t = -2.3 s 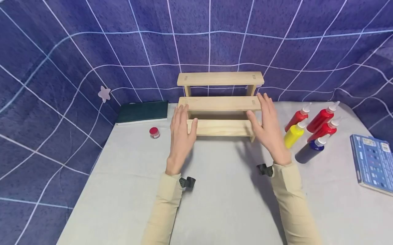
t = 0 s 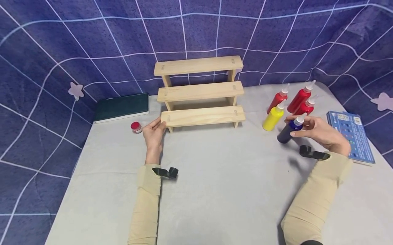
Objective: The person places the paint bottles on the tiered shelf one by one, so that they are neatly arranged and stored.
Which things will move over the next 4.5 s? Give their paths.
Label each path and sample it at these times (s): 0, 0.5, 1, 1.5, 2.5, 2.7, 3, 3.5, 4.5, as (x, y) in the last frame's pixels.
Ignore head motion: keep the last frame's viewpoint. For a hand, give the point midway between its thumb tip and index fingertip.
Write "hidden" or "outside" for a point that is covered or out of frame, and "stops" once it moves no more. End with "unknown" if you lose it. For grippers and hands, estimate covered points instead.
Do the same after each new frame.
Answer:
dark blue paint bottle: (289, 131) (289, 131) (279, 125) (254, 109) (224, 80) stops
right hand: (284, 129) (281, 131) (271, 125) (244, 108) (214, 79) (214, 78) (217, 77) (239, 81) (307, 86)

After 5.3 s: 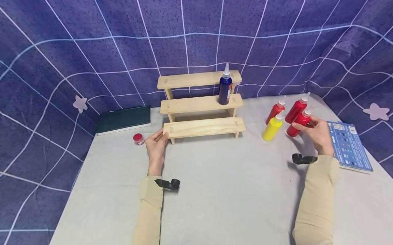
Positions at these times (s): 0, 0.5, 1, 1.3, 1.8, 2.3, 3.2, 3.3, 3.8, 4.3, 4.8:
red paint bottle: (298, 124) (305, 119) (308, 116) (301, 114) (275, 117) (247, 116) (205, 97) (203, 95) (201, 94) stops
right hand: (292, 121) (298, 116) (304, 111) (295, 111) (268, 113) (240, 114) (195, 94) (194, 92) (191, 90) (195, 89) (216, 92)

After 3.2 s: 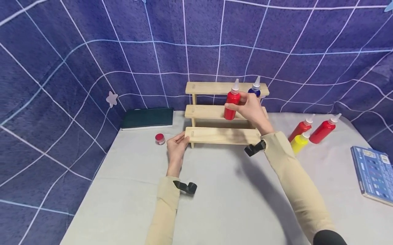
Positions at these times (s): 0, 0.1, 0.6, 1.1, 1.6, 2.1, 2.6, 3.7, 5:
red paint bottle: (322, 131) (322, 131) (322, 131) (322, 131) (322, 131) (322, 131) (322, 131) (322, 130) (336, 112)
right hand: (223, 102) (222, 100) (219, 98) (223, 97) (246, 102) (271, 105) (326, 102) (317, 127) (328, 109)

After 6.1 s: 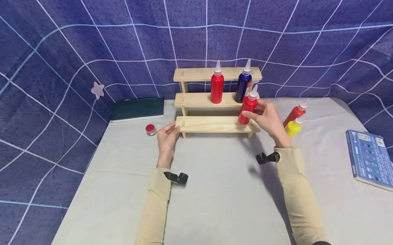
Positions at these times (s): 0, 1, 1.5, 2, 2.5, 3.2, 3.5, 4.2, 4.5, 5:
red paint bottle: (294, 115) (294, 115) (294, 115) (294, 115) (294, 115) (308, 102) (299, 99) (257, 116) (242, 121) (223, 117)
right hand: (240, 109) (239, 113) (288, 92) (305, 101) (288, 114) (302, 97) (295, 95) (251, 115) (235, 120) (216, 115)

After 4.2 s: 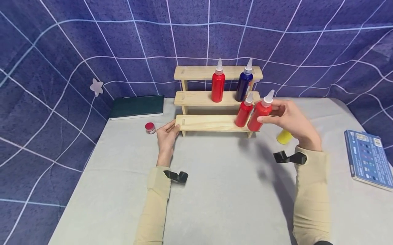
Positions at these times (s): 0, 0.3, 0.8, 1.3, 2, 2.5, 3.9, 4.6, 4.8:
red paint bottle: (260, 116) (244, 120) (226, 116) (220, 115) stops
yellow paint bottle: (284, 137) (284, 137) (284, 137) (284, 137) (284, 137) (284, 137) (290, 130) (266, 125) (249, 128)
right hand: (252, 114) (236, 119) (217, 114) (212, 112) (219, 107) (249, 94) (284, 128) (259, 122) (243, 127)

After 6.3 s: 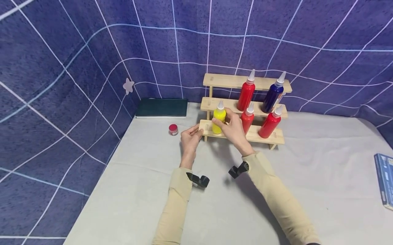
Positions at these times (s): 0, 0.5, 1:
right hand: (211, 115) (212, 116) (216, 108)

